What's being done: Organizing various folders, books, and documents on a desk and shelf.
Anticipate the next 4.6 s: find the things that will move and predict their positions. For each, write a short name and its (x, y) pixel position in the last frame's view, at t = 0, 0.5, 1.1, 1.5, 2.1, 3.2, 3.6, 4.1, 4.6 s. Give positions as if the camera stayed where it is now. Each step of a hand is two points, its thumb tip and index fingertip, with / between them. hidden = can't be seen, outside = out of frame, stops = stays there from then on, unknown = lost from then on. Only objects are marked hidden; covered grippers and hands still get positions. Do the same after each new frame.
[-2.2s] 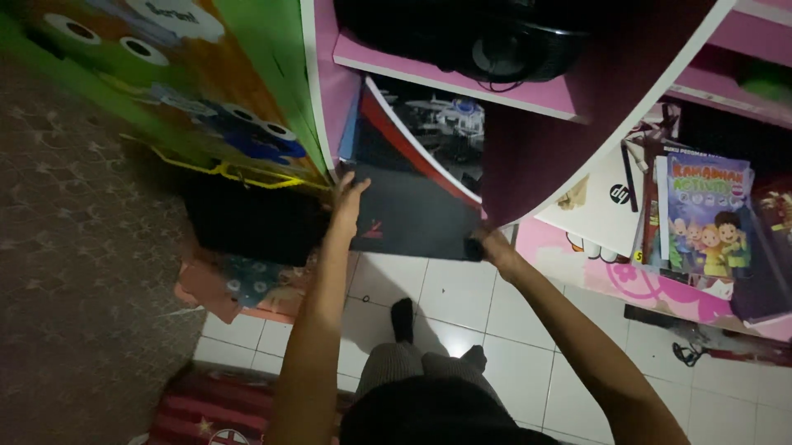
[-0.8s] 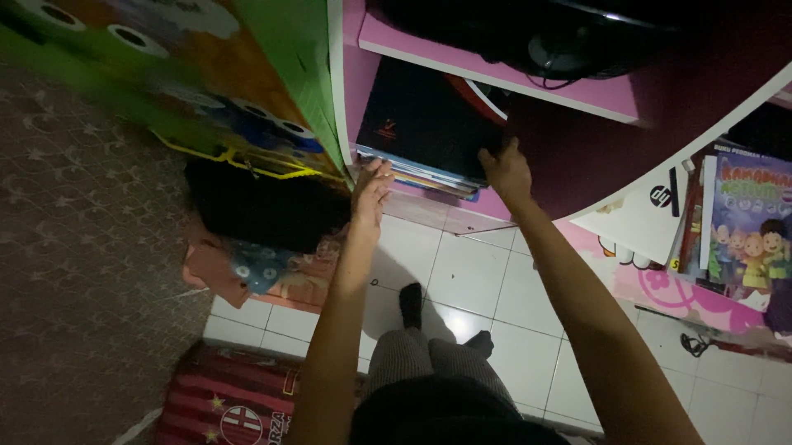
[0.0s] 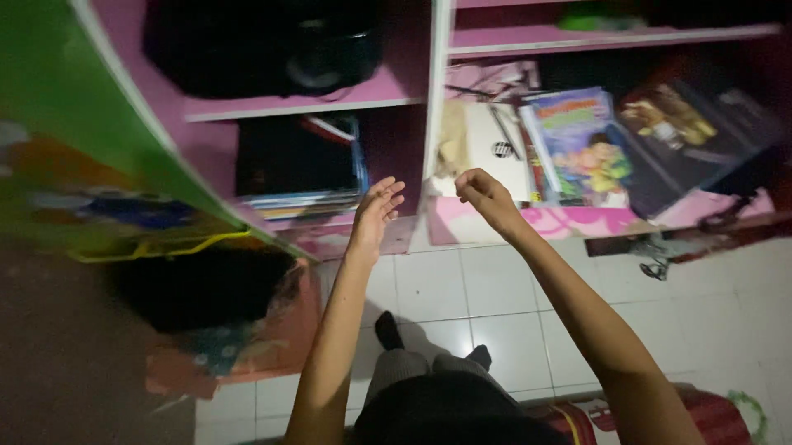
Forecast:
dark Travello Hotel folder: (688, 136) (688, 136) (688, 136) (688, 136) (688, 148) (706, 139) (700, 147) (688, 156) (765, 122)
left hand: (387, 192)/(392, 179) (555, 210)/(559, 196) (627, 191)/(628, 186) (640, 150)/(642, 144) (640, 122)/(630, 104) (655, 133)/(648, 113) (645, 127)/(637, 121) (634, 130)/(627, 127) (684, 109)/(673, 103)
right hand: (461, 188)/(459, 186) (678, 224)/(673, 228) (741, 234)/(733, 234) (744, 198)/(737, 197) (711, 189)/(714, 188) (745, 167)/(756, 168) (738, 181)/(742, 184) (729, 188)/(737, 188) outside

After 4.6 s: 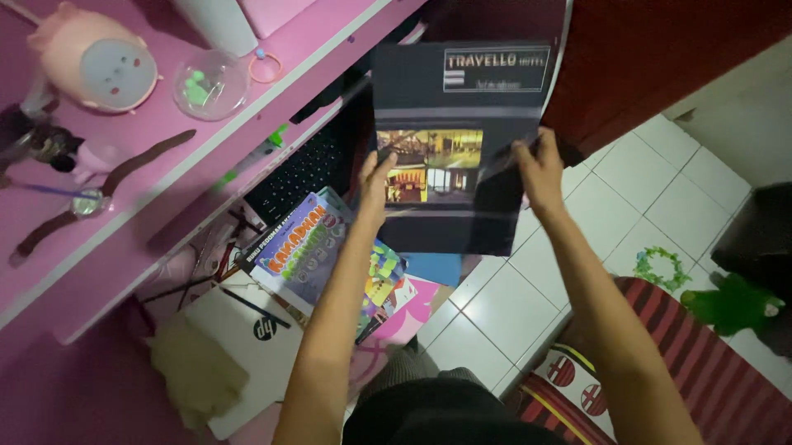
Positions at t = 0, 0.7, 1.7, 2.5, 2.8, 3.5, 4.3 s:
dark Travello Hotel folder: (455, 151) (458, 248) outside outside outside outside outside
left hand: (391, 155)/(382, 147) (393, 268)/(387, 241) outside outside outside outside outside
right hand: (519, 144)/(529, 132) (530, 248)/(530, 235) outside (164, 419)/(158, 409) (125, 401)/(120, 395) (113, 416)/(112, 389) outside

